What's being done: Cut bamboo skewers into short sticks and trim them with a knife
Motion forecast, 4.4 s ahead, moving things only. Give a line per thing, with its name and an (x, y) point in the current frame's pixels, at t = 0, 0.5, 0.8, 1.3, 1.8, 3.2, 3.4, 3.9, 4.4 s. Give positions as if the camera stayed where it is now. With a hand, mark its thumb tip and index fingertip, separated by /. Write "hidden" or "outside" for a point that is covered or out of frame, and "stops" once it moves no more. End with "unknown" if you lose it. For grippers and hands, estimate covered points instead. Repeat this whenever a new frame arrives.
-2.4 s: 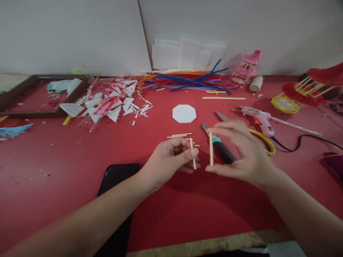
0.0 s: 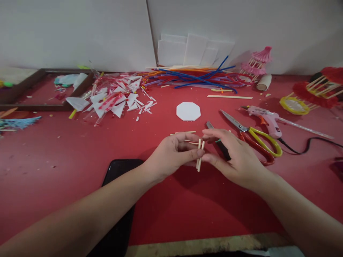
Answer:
short bamboo stick: (199, 153) (198, 153) (199, 154) (199, 157) (200, 159) (204, 170) (199, 170) stops
short bamboo stick: (201, 156) (201, 155) (202, 155) (203, 156) (203, 159) (223, 136) (216, 143) (214, 177) (189, 138)
left hand: (207, 154)/(204, 144) (207, 151)/(198, 143) (208, 153)/(199, 149) (208, 157)/(198, 152) (210, 159)/(202, 154) (202, 171)/(204, 171) (203, 160)/(202, 162) (205, 173)/(220, 172) (193, 138)/(195, 139)
right hand: (204, 161)/(203, 137) (200, 173)/(200, 136) (203, 168)/(200, 139) (202, 170)/(200, 142) (201, 176)/(201, 143) (217, 152)/(226, 125) (214, 159)/(216, 130) (214, 198)/(200, 156) (216, 151)/(230, 150)

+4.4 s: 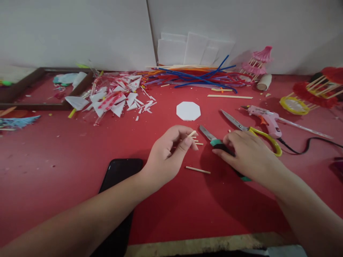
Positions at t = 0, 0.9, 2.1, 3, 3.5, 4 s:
utility knife with green and black handle: (223, 148) (218, 157) (218, 161) (217, 163) (219, 166) (214, 164)
short bamboo stick: (188, 138) (195, 147) (200, 152) (200, 154) (203, 158) (195, 157)
left hand: (192, 138)/(194, 138) (197, 151)/(200, 152) (197, 160)/(207, 158) (194, 159)/(205, 162) (197, 161)/(205, 167) (188, 160)/(197, 167)
right hand: (215, 150)/(229, 149) (206, 172)/(212, 157) (205, 169)/(215, 166) (205, 170)/(216, 170) (206, 172)/(218, 174) (202, 171)/(215, 171)

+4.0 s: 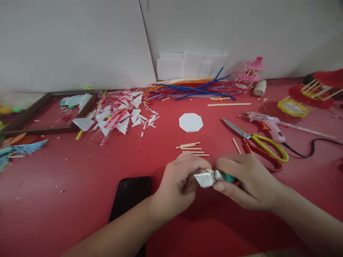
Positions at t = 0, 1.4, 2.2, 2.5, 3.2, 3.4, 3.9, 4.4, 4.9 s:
utility knife with green and black handle: (226, 176) (224, 164) (229, 164) (226, 169) (228, 168) (226, 169) (227, 168) (227, 172) (227, 174)
short bamboo stick: (207, 171) (202, 156) (202, 161) (203, 161) (206, 161) (206, 161) (206, 163) (207, 165) (208, 167)
left hand: (200, 175)/(211, 182) (201, 158)/(206, 156) (207, 163)/(214, 162) (203, 168)/(214, 167) (202, 168)/(214, 167) (199, 166)/(210, 163) (200, 167)/(212, 165) (199, 169)/(213, 168) (197, 171)/(215, 172)
right hand: (215, 185)/(227, 183) (215, 168)/(215, 165) (220, 169)/(219, 166) (217, 174)/(216, 169) (217, 174)/(216, 166) (216, 176)/(218, 171) (218, 175)/(221, 172) (217, 179)/(224, 177) (217, 180)/(226, 179)

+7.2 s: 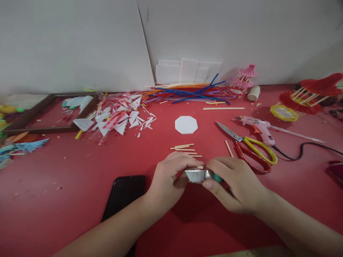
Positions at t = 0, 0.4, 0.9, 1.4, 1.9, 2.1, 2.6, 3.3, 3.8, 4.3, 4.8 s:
utility knife with green and black handle: (214, 176) (217, 176) (226, 153) (222, 171) (225, 168) (221, 168) (217, 172) (216, 172) (217, 173) (217, 174) (221, 178)
short bamboo stick: (198, 168) (199, 169) (209, 196) (192, 160) (186, 150) (189, 155) (198, 166) (199, 166) (199, 167) (199, 168) (199, 174)
left hand: (189, 170)/(203, 169) (192, 169)/(205, 171) (198, 180)/(210, 196) (195, 162)/(200, 161) (193, 157)/(189, 139) (192, 160)/(196, 151) (193, 173)/(202, 167) (193, 173)/(202, 170) (188, 172)/(203, 171) (190, 172)/(204, 171) (193, 175)/(204, 180)
right hand: (204, 183)/(209, 179) (205, 183)/(216, 183) (217, 156)/(227, 163) (209, 178)/(208, 167) (213, 174)/(212, 166) (209, 174)/(210, 166) (204, 181)/(208, 173) (204, 179)/(213, 177) (205, 180)/(213, 178) (206, 182)/(213, 179) (208, 185)/(219, 182)

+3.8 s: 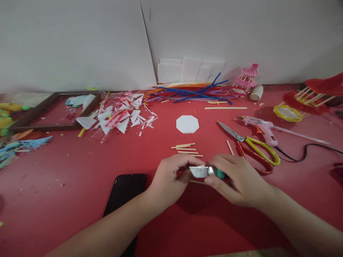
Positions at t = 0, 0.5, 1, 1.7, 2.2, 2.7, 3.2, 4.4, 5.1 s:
utility knife with green and black handle: (218, 173) (218, 174) (222, 178) (216, 171) (217, 176) (219, 175) (217, 175) (217, 169) (218, 166)
short bamboo stick: (200, 166) (200, 167) (200, 174) (200, 164) (201, 168) (200, 167) (200, 168) (190, 163) (192, 158)
left hand: (189, 171)/(204, 170) (190, 172)/(205, 171) (194, 174)/(205, 179) (189, 170)/(203, 168) (191, 173)/(206, 172) (188, 173)/(204, 170) (189, 173)/(204, 171) (197, 170)/(200, 172) (196, 164)/(197, 168)
right hand: (206, 179)/(214, 178) (207, 181)/(213, 179) (209, 184)/(220, 181) (205, 178)/(206, 170) (205, 184)/(211, 180) (207, 182)/(211, 178) (206, 182)/(212, 179) (207, 173)/(207, 168) (207, 168)/(208, 164)

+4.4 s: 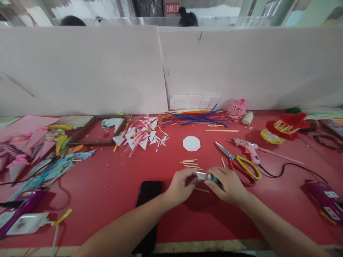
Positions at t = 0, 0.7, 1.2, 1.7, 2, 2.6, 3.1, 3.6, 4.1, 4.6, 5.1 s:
utility knife with green and black handle: (213, 178) (214, 176) (214, 175) (210, 179) (210, 179) (211, 181) (212, 185) (218, 170) (211, 178) stops
short bamboo stick: (195, 173) (197, 170) (196, 171) (196, 173) (197, 174) (198, 177) (199, 179) (200, 191) hidden hidden hidden
left hand: (199, 178)/(202, 180) (199, 174)/(200, 177) (197, 173)/(199, 173) (191, 177)/(199, 175) (188, 180)/(200, 177) (190, 179)/(200, 179) (193, 181)/(201, 184) (196, 188)/(205, 196) (193, 178)/(200, 178) (193, 180)/(203, 181) (192, 181)/(202, 180)
right hand: (206, 181)/(207, 178) (206, 177)/(207, 175) (207, 178)/(208, 174) (203, 183)/(207, 182) (202, 183)/(206, 182) (203, 184)/(208, 185) (204, 188)/(210, 188) (212, 172)/(217, 175) (203, 182)/(208, 183) (203, 185)/(209, 186) (203, 184)/(210, 186)

